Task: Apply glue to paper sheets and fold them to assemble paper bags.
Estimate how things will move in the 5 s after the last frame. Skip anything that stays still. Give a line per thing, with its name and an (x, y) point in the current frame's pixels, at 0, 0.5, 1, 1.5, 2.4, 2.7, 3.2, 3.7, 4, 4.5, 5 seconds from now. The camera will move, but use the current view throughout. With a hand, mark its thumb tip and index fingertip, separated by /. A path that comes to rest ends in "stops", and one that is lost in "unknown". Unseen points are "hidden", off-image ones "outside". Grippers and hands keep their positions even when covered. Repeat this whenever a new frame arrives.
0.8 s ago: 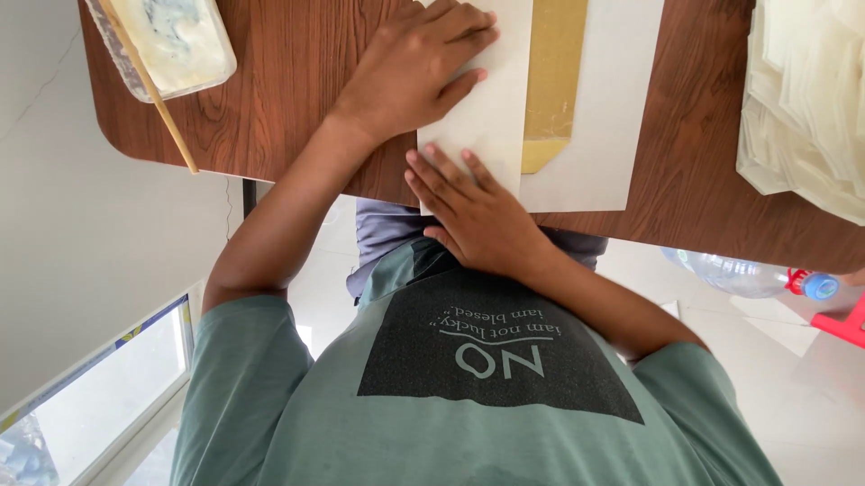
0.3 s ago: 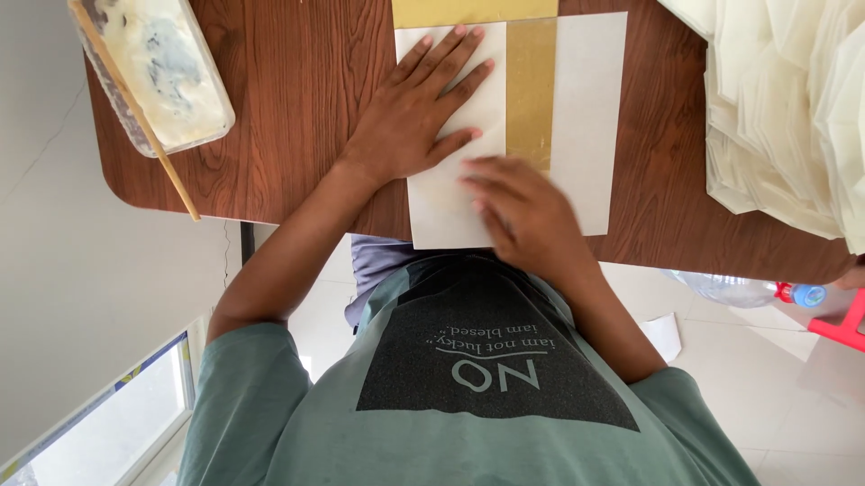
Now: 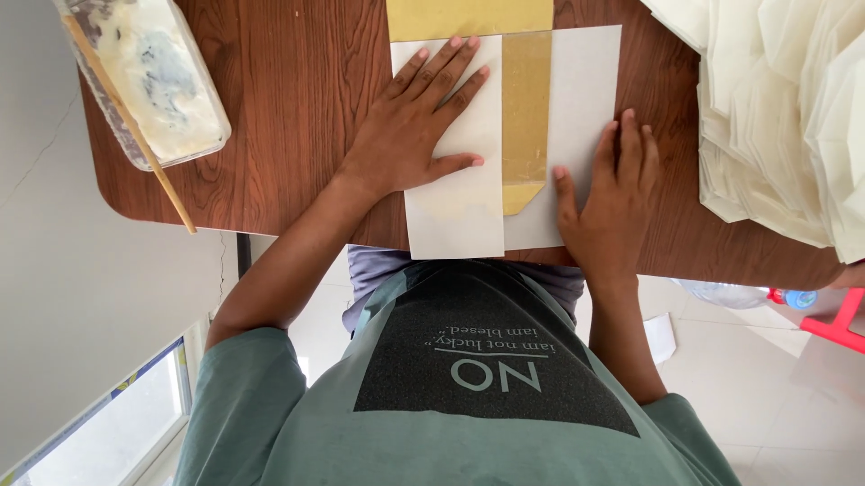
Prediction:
white paper sheet: (500, 142) (500, 143) (470, 144) (469, 143) (470, 144) (472, 144) (502, 142) (504, 143) (501, 141) (501, 143) (471, 145)
left hand: (488, 156)/(488, 66) (488, 155)/(484, 61) (485, 148)/(474, 54) (486, 145)/(471, 51) (487, 147)/(471, 51) (485, 144)/(471, 51) (504, 151)/(547, 144) (497, 157)/(544, 143) (494, 160)/(542, 146) (482, 124)/(525, 90) (459, 83)/(466, 37)
right hand: (561, 165)/(612, 124) (591, 144)/(599, 132) (491, 143)/(513, 160) (493, 149)/(511, 159) (494, 151)/(511, 163) (537, 134)/(547, 154) (605, 135)/(612, 159) (606, 134)/(613, 159) (605, 132)/(610, 159) (613, 132)/(615, 160) (522, 125)/(551, 129)

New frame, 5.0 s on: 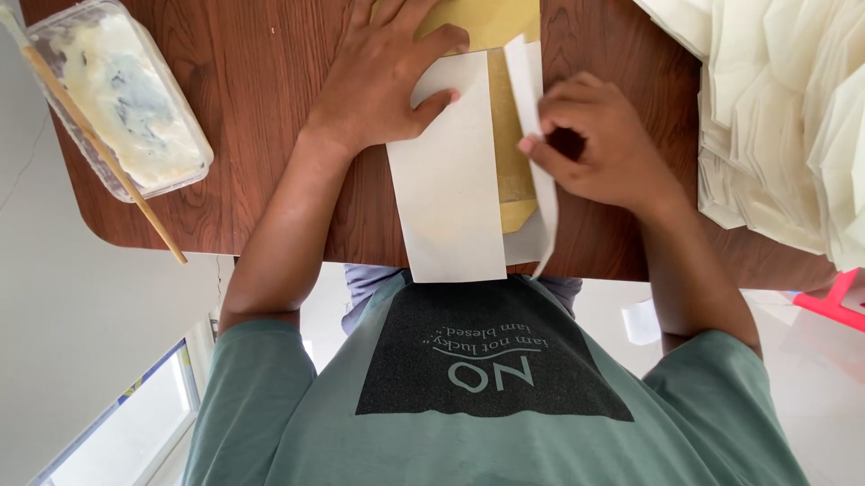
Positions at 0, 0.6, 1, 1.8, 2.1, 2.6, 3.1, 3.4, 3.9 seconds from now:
white paper sheet: (466, 162) (463, 165) (464, 165) (466, 168) (466, 171) (464, 168) (461, 183) (465, 189) (460, 183)
left hand: (451, 95)/(457, 48) (449, 96)/(453, 48) (451, 93)/(469, 52) (457, 94)/(444, 76) (461, 157)/(446, 88) (478, 211)/(446, 86) (474, 227)/(443, 92) stops
right hand: (520, 141)/(550, 144) (480, 147)/(499, 163) (476, 150)/(498, 164) (497, 142)/(496, 70) (493, 148)/(492, 68) (478, 180)/(471, 90) (476, 235)/(463, 131) (481, 307)/(460, 203) (536, 160)/(540, 105)

